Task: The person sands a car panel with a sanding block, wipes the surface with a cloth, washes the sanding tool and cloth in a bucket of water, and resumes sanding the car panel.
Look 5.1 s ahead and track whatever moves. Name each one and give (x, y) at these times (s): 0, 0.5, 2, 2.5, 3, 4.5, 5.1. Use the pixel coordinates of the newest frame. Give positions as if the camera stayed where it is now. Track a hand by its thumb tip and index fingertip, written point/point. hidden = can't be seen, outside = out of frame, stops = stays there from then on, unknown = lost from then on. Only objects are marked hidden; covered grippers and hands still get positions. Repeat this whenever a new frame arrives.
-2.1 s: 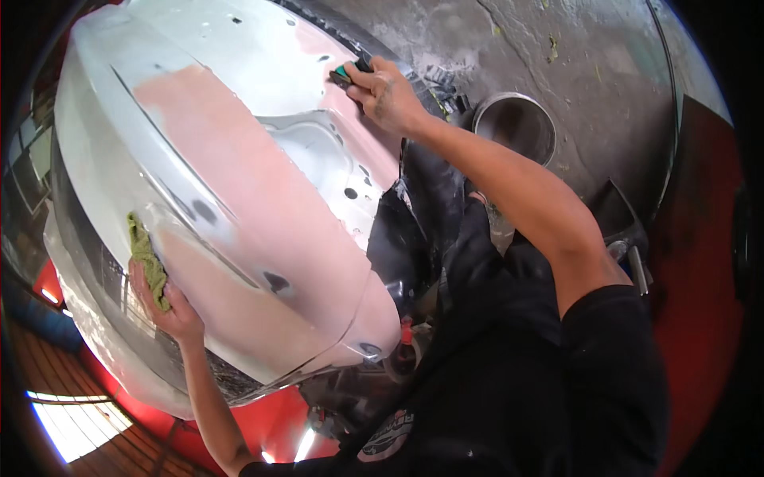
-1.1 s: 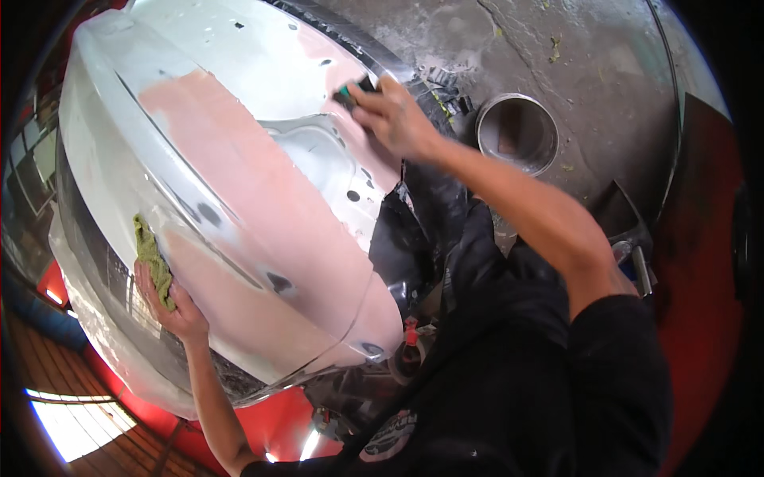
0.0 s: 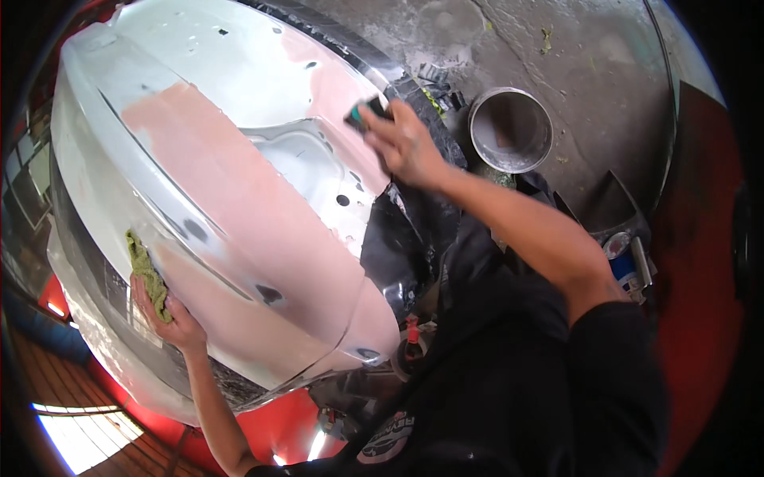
teal sanding block with black sandpaper: (365, 113) (368, 109) (377, 91) (434, 92) (594, 175) hidden (558, 156)
olive green cloth: (148, 274) (154, 263) (152, 260) (152, 267) (391, 144) (522, 187) (554, 182)
left hand: (164, 291)/(139, 271) (169, 284)/(145, 264) (165, 286)/(140, 267) (169, 287)/(149, 265) (370, 160)/(369, 134) (366, 98)/(322, 67) (408, 152)/(369, 114)
right hand: (370, 139)/(362, 112) (373, 133)/(367, 109) (374, 107)/(376, 87) (434, 101)/(437, 86) (595, 174)/(594, 165) (534, 170)/(519, 169) (568, 169)/(551, 163)

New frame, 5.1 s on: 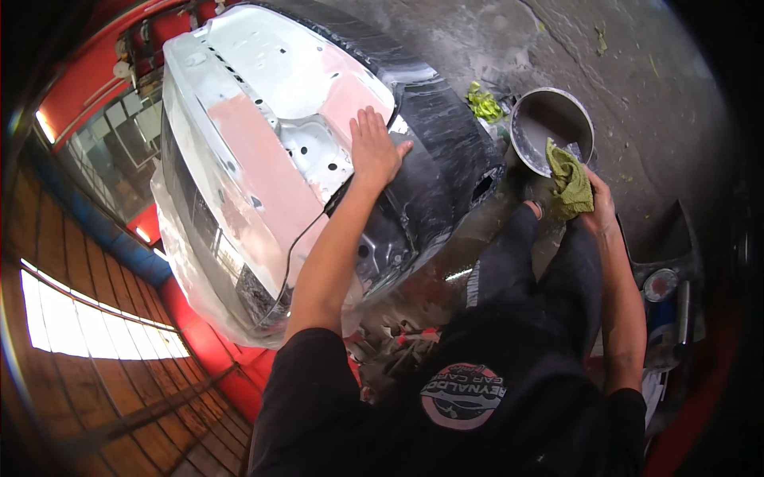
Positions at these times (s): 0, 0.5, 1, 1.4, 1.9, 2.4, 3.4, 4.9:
teal sanding block with black sandpaper: (574, 153) (618, 166) hidden hidden hidden hidden hidden hidden
olive green cloth: (569, 181) (607, 188) (591, 181) (620, 206) (656, 247) hidden hidden outside
left hand: (408, 141)/(375, 111) (376, 92)/(344, 72) (406, 134)/(373, 105) (414, 149)/(384, 118) (399, 93)/(364, 70) (431, 133)/(393, 103) (495, 125)/(477, 149) (404, 155)/(438, 160)
right hand: (585, 168)/(568, 161) (624, 178)/(608, 168) (613, 171)/(595, 162) (641, 197)/(623, 183) (679, 251)/(669, 225) unknown

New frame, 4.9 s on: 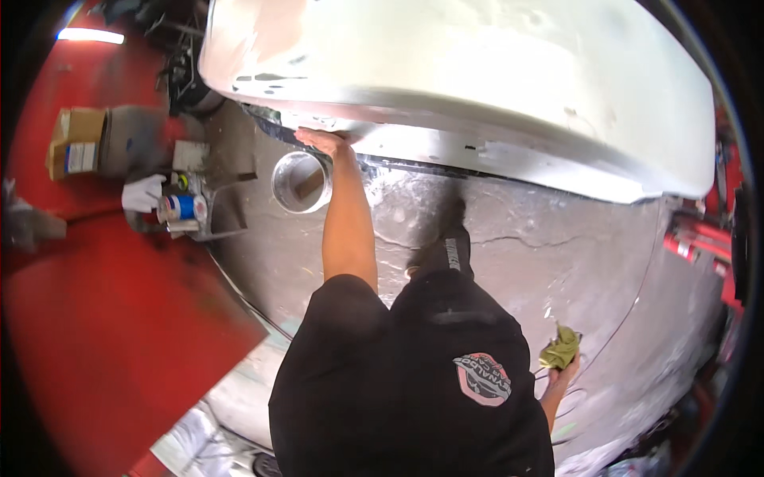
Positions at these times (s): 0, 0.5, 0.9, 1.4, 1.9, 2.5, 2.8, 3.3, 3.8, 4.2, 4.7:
teal sanding block with black sandpaper: hidden hidden hidden hidden (650, 279) (675, 252) (682, 229) (689, 185) (690, 178) (684, 174) (664, 202)
olive green cloth: (559, 348) (614, 283) (626, 275) (622, 286) (640, 292) (667, 263) (676, 241) (691, 198) (691, 190) (684, 186) (665, 215)
left hand: (294, 131)/(295, 133) (353, 138)/(338, 147) (316, 140)/(310, 142) (396, 152)/(371, 156) (492, 211)/(471, 207) (546, 195)/(526, 191) (571, 201)/(547, 201) (627, 187)/(604, 190) (574, 183)/(550, 175) (629, 186)/(609, 188) (663, 217)/(652, 202)
right hand: (578, 346)/(570, 335) (630, 271)/(617, 266) (643, 264)/(630, 260) (637, 280)/(626, 277) (653, 284)/(645, 277) (678, 252)/(670, 248) (685, 228)/(676, 225) (692, 182)/(685, 184) (695, 174)/(689, 178) (686, 170)/(679, 175) (671, 203)/(662, 198)

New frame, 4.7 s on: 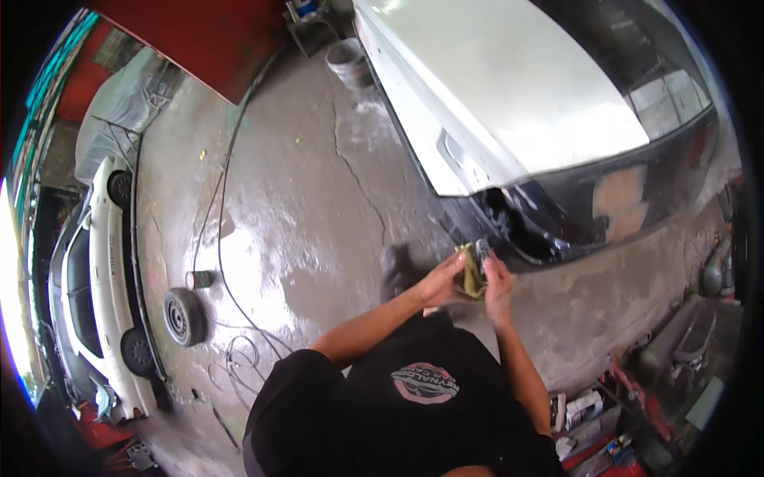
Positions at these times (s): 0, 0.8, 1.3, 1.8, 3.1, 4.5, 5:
teal sanding block with black sandpaper: (481, 253) (319, 140) (307, 95) (294, 56) (321, 96) (319, 73) (312, 36)
olive green cloth: (470, 272) (306, 170) (293, 112) (298, 68) hidden (325, 69) (315, 47)
grey water bucket: (349, 62) (349, 62) (349, 62) (349, 62) (357, 67) (340, 89) (340, 89)
left hand: (462, 254)/(473, 251) (300, 148)/(320, 138) (295, 104)/(311, 87) (290, 55)/(298, 56) (325, 93)/(326, 100) (322, 70)/(320, 75) (305, 32)/(310, 34)
right hand: (488, 262)/(484, 251) (334, 131)/(321, 135) (316, 84)/(302, 89) (306, 63)/(314, 60) (353, 80)/(354, 80) (319, 71)/(329, 66) (320, 38)/(321, 44)

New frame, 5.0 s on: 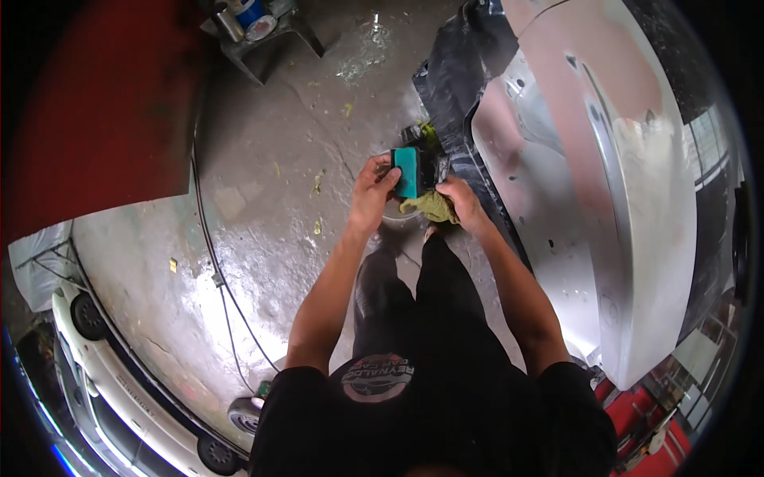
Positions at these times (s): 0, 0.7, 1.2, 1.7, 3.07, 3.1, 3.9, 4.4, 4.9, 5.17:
teal sanding block with black sandpaper: (409, 172) (408, 158) (426, 156) (399, 168) (429, 169) (431, 167) (461, 114) (497, 136) (478, 123) (474, 126)
olive green cloth: (431, 207) (451, 194) (444, 197) (462, 192) (506, 159) (527, 146) (591, 82) (602, 89) stops
left hand: (398, 169)/(396, 159) (379, 161)/(388, 148) (405, 152)/(423, 146) (394, 170)/(390, 163) (433, 166)/(422, 158) (440, 164)/(429, 156) (470, 118)/(468, 123) (504, 139)/(492, 132) (493, 130)/(483, 125) (480, 130)/(472, 124)
right hand: (439, 186)/(429, 187) (465, 173)/(465, 181) (452, 171)/(450, 180) (461, 186)/(464, 170) (503, 177)/(497, 155) (520, 169)/(516, 146) (607, 108)/(600, 85) (618, 115)/(610, 91) (617, 111)/(608, 86) (615, 111)/(605, 85)

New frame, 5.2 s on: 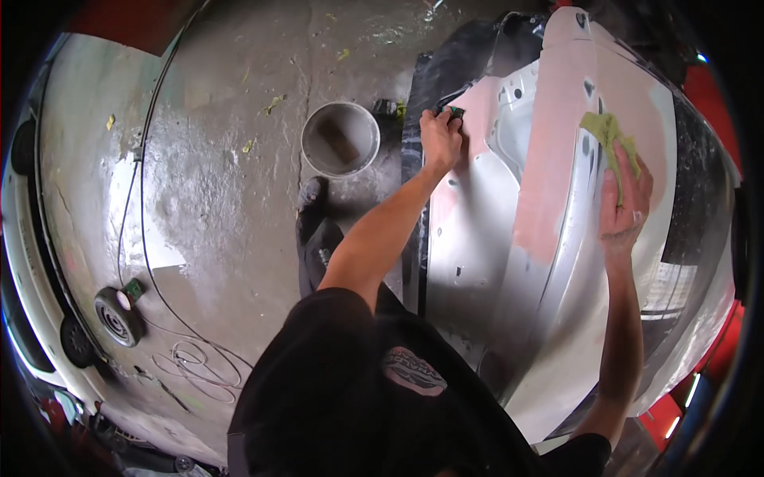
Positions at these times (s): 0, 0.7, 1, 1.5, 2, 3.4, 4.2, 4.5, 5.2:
teal sanding block with black sandpaper: (452, 116) (467, 149) (462, 150) (453, 122) (469, 136) (473, 93) (459, 115) (449, 115) (453, 155)
olive green cloth: (610, 142) (618, 147) (619, 147) (612, 140) (620, 149) (622, 151) stops
left hand: (455, 122)/(451, 114) (466, 150)/(461, 139) (462, 152)/(460, 139) (460, 134)/(455, 123) (474, 142)/(468, 129) (469, 113)/(471, 94) (459, 123)/(462, 105) (450, 127)/(451, 110) (460, 161)/(455, 147)
right hand: (613, 173)/(617, 142) (617, 175)/(622, 144) (619, 177)/(623, 147) (619, 174)/(623, 145) (624, 178)/(628, 149) (622, 188)/(628, 156) (623, 198)/(634, 167) (618, 194)/(629, 169) (623, 191)/(632, 165)

